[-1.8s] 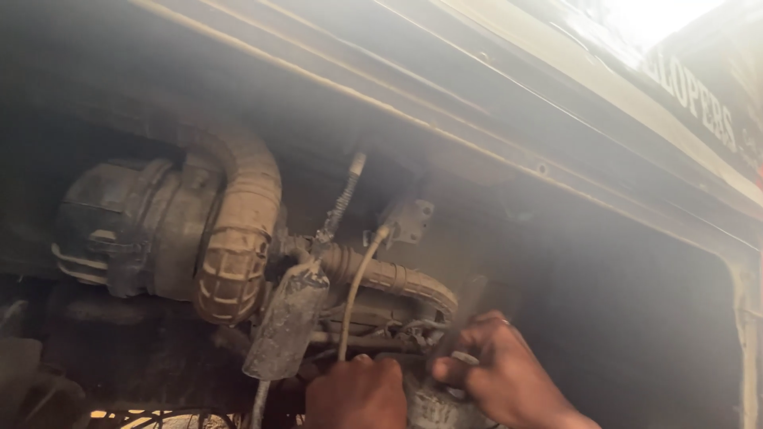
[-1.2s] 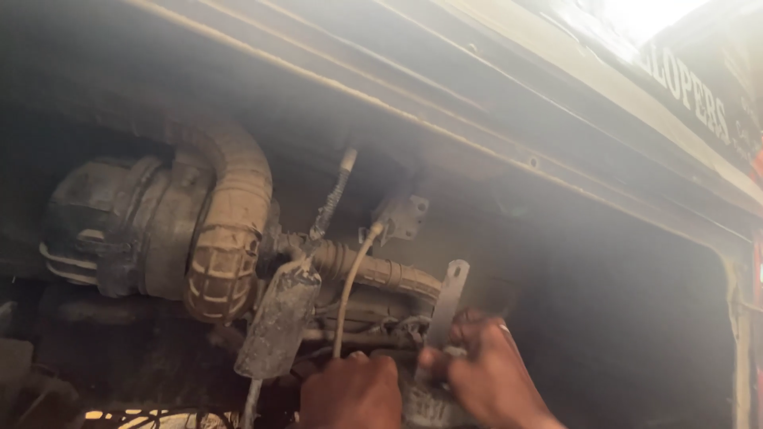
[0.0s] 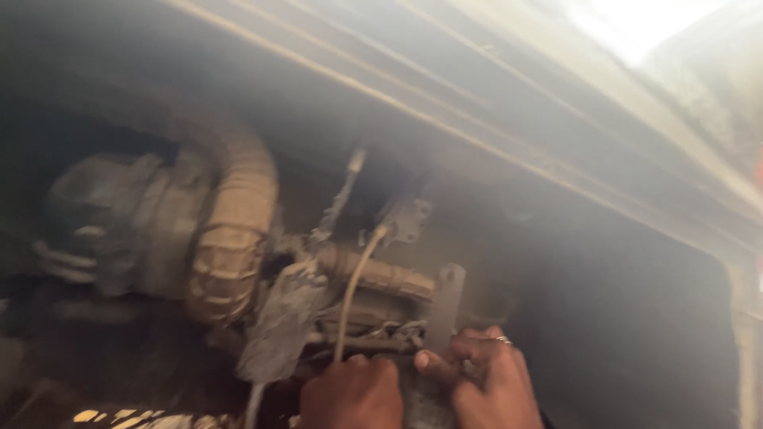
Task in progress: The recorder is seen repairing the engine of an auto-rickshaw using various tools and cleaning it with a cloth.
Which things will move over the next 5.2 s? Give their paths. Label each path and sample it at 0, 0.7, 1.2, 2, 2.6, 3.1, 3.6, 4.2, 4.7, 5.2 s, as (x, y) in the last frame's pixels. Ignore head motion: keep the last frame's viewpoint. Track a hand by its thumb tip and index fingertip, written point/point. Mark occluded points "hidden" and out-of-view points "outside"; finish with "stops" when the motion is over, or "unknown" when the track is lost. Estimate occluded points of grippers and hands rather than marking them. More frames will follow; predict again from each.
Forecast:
flat metal hacksaw blade: (441, 324) (513, 349) (504, 364) (483, 347) (396, 343) (404, 361) (435, 400) (422, 409) (412, 415) (415, 355)
left hand: (383, 394)/(374, 385) (386, 413)/(373, 387) (386, 422)/(372, 385) (383, 422)/(371, 381) (374, 420)/(361, 385) (380, 423)/(361, 391) (390, 421)/(366, 390) (382, 419)/(362, 398) (370, 409)/(353, 389) outside/(349, 392)
right hand: (423, 354)/(452, 377) (463, 370)/(465, 372) (447, 385)/(463, 394) (435, 373)/(451, 380) (412, 375)/(421, 363) (411, 391)/(435, 393) (444, 410)/(441, 413) (425, 409)/(440, 417) (414, 417)/(428, 413) (429, 381)/(428, 388)

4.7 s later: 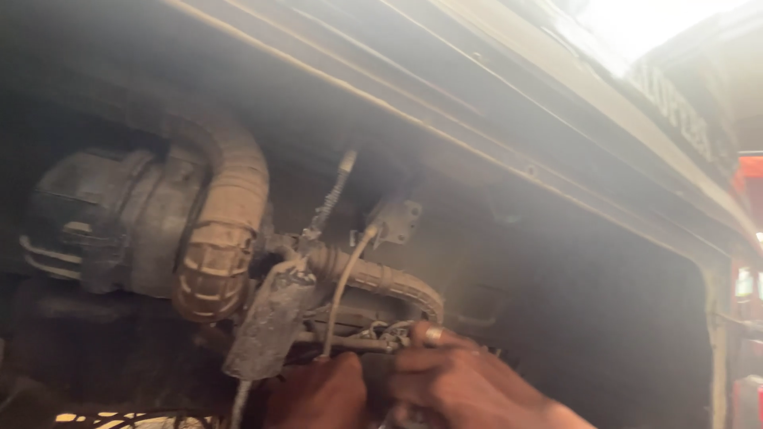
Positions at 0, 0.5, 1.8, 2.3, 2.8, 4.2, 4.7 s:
flat metal hacksaw blade: (403, 405) (406, 348) (398, 335) (435, 331) (390, 354) (437, 313) (430, 303)
left hand: (363, 401)/(346, 382) (368, 427)/(343, 384) (363, 404)/(346, 373) (368, 406)/(350, 377) (377, 416)/(365, 374) unknown
right hand: (405, 407)/(418, 404) (419, 373)/(418, 380) (403, 369)/(415, 368) (420, 366)/(422, 361) (402, 374)/(416, 382) (434, 344)/(455, 351) (440, 336)/(437, 329)

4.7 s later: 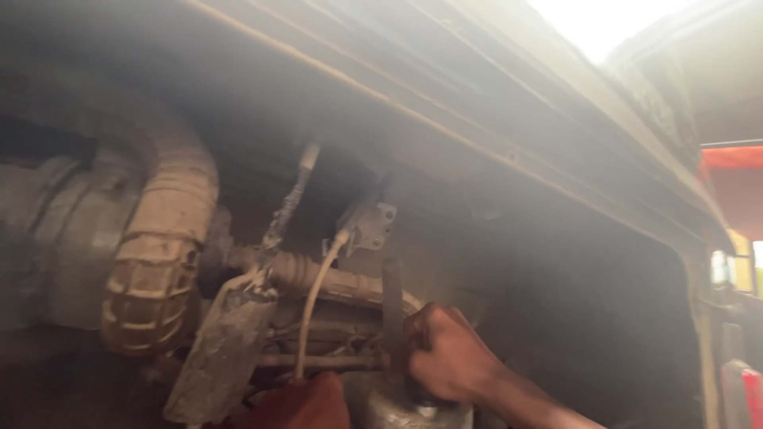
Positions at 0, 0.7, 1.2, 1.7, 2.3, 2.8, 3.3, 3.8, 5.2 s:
flat metal hacksaw blade: (393, 319) (372, 320) (367, 319) (379, 327) (389, 319) (442, 316) (416, 324) (489, 343) (509, 361)
right hand: (407, 358)/(404, 350) (385, 359)/(387, 341) (369, 356)/(385, 342) (387, 366)/(393, 354) (396, 355)/(398, 348) (447, 375)/(451, 360) (442, 358)/(439, 357) (488, 382)/(489, 371) (479, 363)/(485, 371)

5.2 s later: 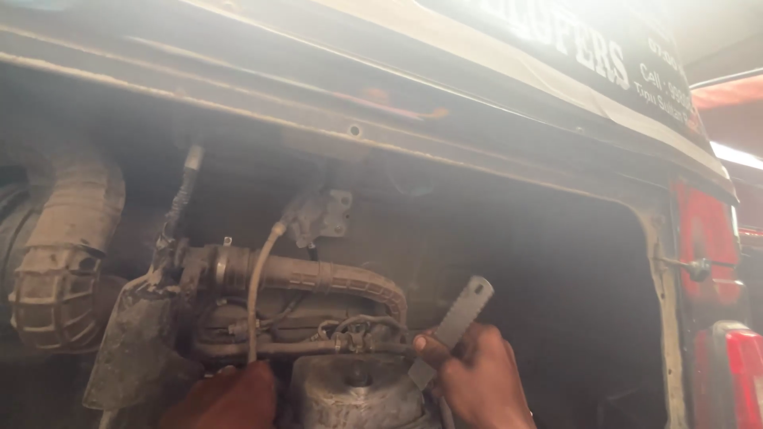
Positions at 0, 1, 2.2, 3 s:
flat metal hacksaw blade: (451, 331) (414, 309) (396, 304) (469, 343)
left hand: (266, 398)/(256, 386) (270, 386)/(261, 381) (275, 419)/(250, 399) outside/(272, 413)
right hand: (416, 334)/(431, 342) (400, 326)/(428, 324) (373, 324)/(404, 313) (436, 357)/(443, 360)

